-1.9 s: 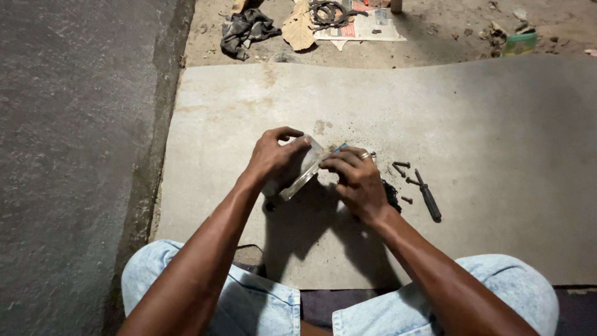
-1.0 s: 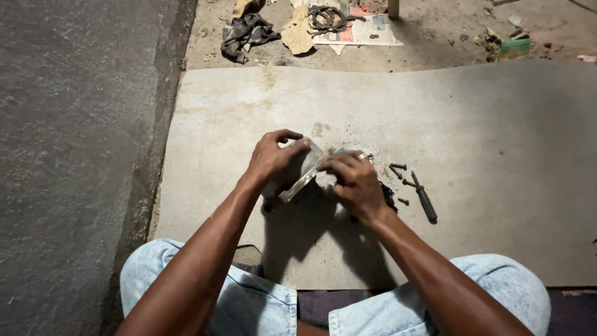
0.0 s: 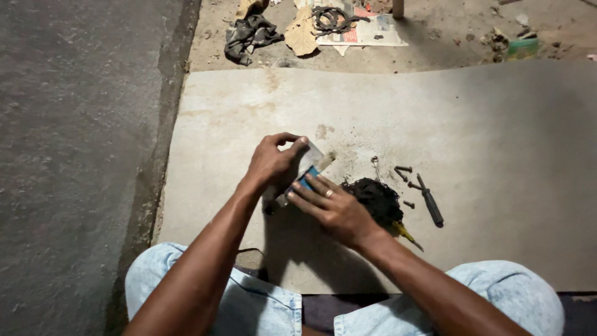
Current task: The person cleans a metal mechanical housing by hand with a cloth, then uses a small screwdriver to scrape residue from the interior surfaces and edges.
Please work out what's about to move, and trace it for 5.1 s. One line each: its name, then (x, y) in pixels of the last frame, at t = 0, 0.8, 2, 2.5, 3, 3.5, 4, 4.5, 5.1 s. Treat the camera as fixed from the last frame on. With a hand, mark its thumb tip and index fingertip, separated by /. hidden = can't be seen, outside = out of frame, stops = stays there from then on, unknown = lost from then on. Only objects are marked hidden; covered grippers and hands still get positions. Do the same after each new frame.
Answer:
blue-backed maroon sandpaper: (308, 178) (327, 157) (333, 159) (337, 155) (308, 177) (308, 174) (318, 161) (316, 167) (303, 175)
right hand: (330, 190)/(305, 174) (331, 188)/(310, 177) (326, 185)/(323, 173) (344, 177)/(328, 169) (318, 190)/(304, 171) (342, 170)/(308, 166) (321, 186)/(303, 174) stops

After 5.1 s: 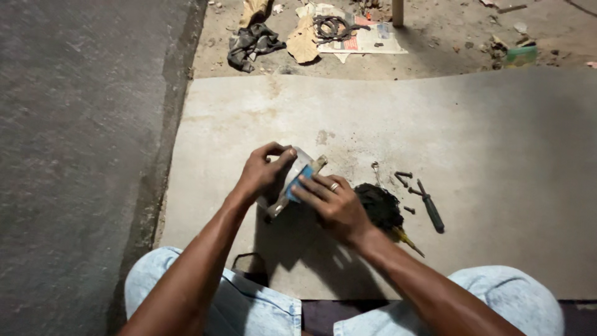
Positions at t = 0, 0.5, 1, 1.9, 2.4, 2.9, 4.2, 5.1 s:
silver metal housing: (287, 181) (290, 183) (304, 183) (304, 185) (304, 183) (310, 179) (314, 177) (315, 198)
blue-backed maroon sandpaper: (301, 183) (290, 208) (334, 171) (332, 172) (330, 172) (338, 168) (365, 149) (348, 169)
left hand: (294, 151)/(290, 152) (298, 152)/(292, 151) (317, 153)/(307, 154) (313, 155)/(310, 151) (311, 150)/(307, 147) (293, 152)/(298, 160) (304, 153)/(302, 157) (301, 148)/(298, 163)
right hand: (320, 194)/(302, 181) (316, 188)/(297, 186) (333, 187)/(321, 182) (330, 188)/(320, 181) (319, 188)/(312, 179) (347, 181)/(325, 178) (370, 155)/(356, 151) (355, 180)/(346, 169)

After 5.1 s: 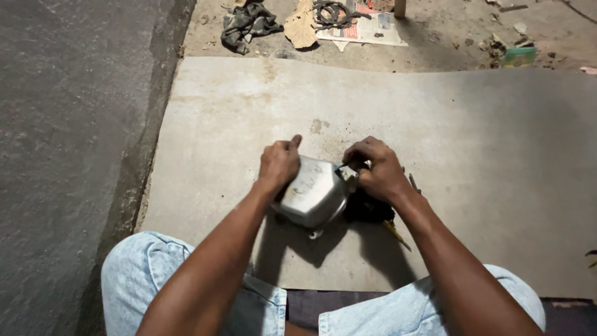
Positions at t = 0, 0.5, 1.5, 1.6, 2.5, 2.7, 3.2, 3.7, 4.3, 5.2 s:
silver metal housing: (310, 192) (285, 188) (299, 184) (297, 186) (311, 185) (310, 189) (310, 187) (310, 185) (307, 187) (302, 187)
blue-backed maroon sandpaper: (346, 164) (318, 173) (325, 175) (320, 175) (347, 170) (346, 168) (341, 186) (346, 156) (347, 172) (333, 179)
left hand: (299, 141)/(294, 156) (289, 132)/(286, 143) (318, 145)/(300, 156) (319, 143)/(300, 156) (321, 144)/(313, 139) (321, 146)/(315, 145) (317, 143)/(314, 145) (315, 140)/(310, 142) (307, 145)/(305, 146) (309, 137)/(305, 142)
right hand: (353, 176)/(344, 164) (335, 185)/(314, 170) (333, 188)/(314, 174) (336, 181)/(317, 173) (345, 162)/(352, 157) (342, 162)/(349, 159) (342, 170)/(349, 162) (341, 158)/(348, 149) (350, 153)/(354, 144) (324, 168)/(330, 161)

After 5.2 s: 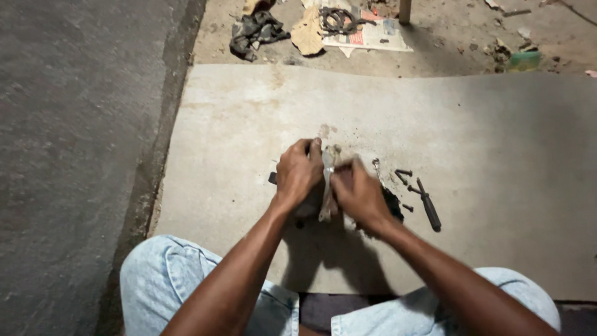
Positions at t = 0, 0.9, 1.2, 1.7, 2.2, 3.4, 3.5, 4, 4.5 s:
silver metal housing: (311, 189) (309, 187) (309, 186) (315, 184) (315, 183) (317, 173) stops
left hand: (318, 139)/(313, 144) (334, 150)/(331, 149) (332, 149)/(329, 143) (338, 141)/(325, 150) (330, 149)/(329, 146) (324, 127)/(315, 153) (324, 127)/(314, 156) stops
right hand: (333, 170)/(338, 163) (353, 191)/(338, 180) (341, 189)/(326, 186) (342, 192)/(325, 190) (355, 187)/(342, 171) (345, 183)/(324, 171) (349, 177)/(324, 165) (359, 177)/(324, 158) (362, 172)/(328, 169)

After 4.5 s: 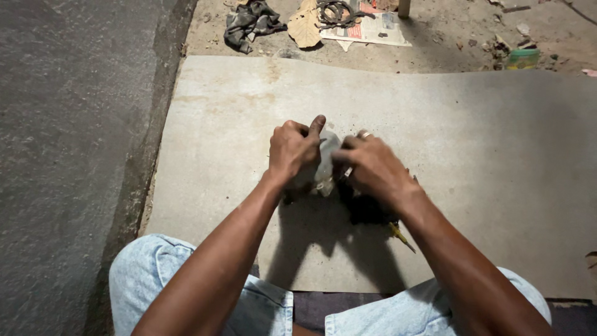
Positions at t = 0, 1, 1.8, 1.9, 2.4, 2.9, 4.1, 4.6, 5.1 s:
silver metal housing: (315, 166) (313, 165) (313, 166) (315, 166) (311, 166) (317, 165) (309, 166) (296, 170) (308, 166)
blue-backed maroon sandpaper: (340, 166) (330, 174) (336, 171) (340, 167) (328, 178) (379, 139) hidden hidden (343, 185)
black cleaning rag: (368, 205) (368, 205) (368, 205) (368, 205) (368, 205) (368, 205) (348, 153) (325, 166) (421, 187)
left hand: (324, 120)/(312, 150) (316, 115)/(309, 151) (313, 116)/(306, 150) (314, 117)/(308, 149) (314, 116)/(308, 150) (311, 116)/(303, 152) (308, 116)/(300, 148) (304, 116)/(291, 151) (302, 122)/(294, 153)
right hand: (360, 164)/(326, 161) (348, 168)/(326, 156) (347, 178)/(320, 165) (352, 173)/(321, 159) (349, 171)/(322, 165) (382, 151)/(371, 143) (359, 159)/(346, 143) (344, 167)/(334, 147) (368, 190)/(360, 174)

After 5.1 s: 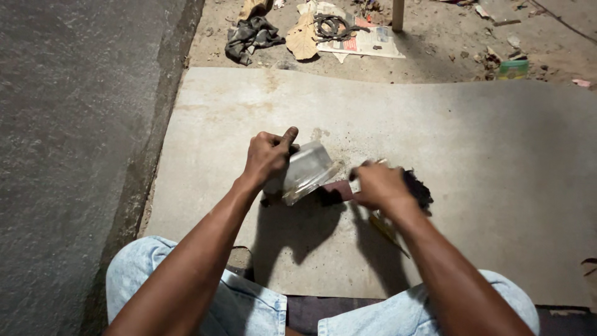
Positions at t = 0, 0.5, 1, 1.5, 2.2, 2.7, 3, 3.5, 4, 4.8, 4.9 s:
blue-backed maroon sandpaper: (338, 191) (342, 194) (341, 165) (337, 171) (338, 171) (335, 169) (340, 165) (319, 181) (321, 172) (349, 157) (352, 158)
left hand: (297, 131)/(289, 160) (293, 129)/(287, 159) (310, 124)/(297, 159) (307, 122)/(302, 158) (305, 121)/(294, 154) (299, 119)/(290, 153) (297, 119)/(289, 154) (294, 119)/(286, 155) (292, 122)/(282, 158) stops
right hand: (362, 196)/(355, 181) (349, 199)/(350, 184) (351, 168)/(348, 153) (339, 173)/(322, 167) (338, 179)/(320, 165) (335, 178)/(317, 159) (338, 173)/(325, 160) (333, 182)/(315, 167) (328, 183)/(309, 161) (353, 171)/(337, 161) (360, 167)/(347, 163)

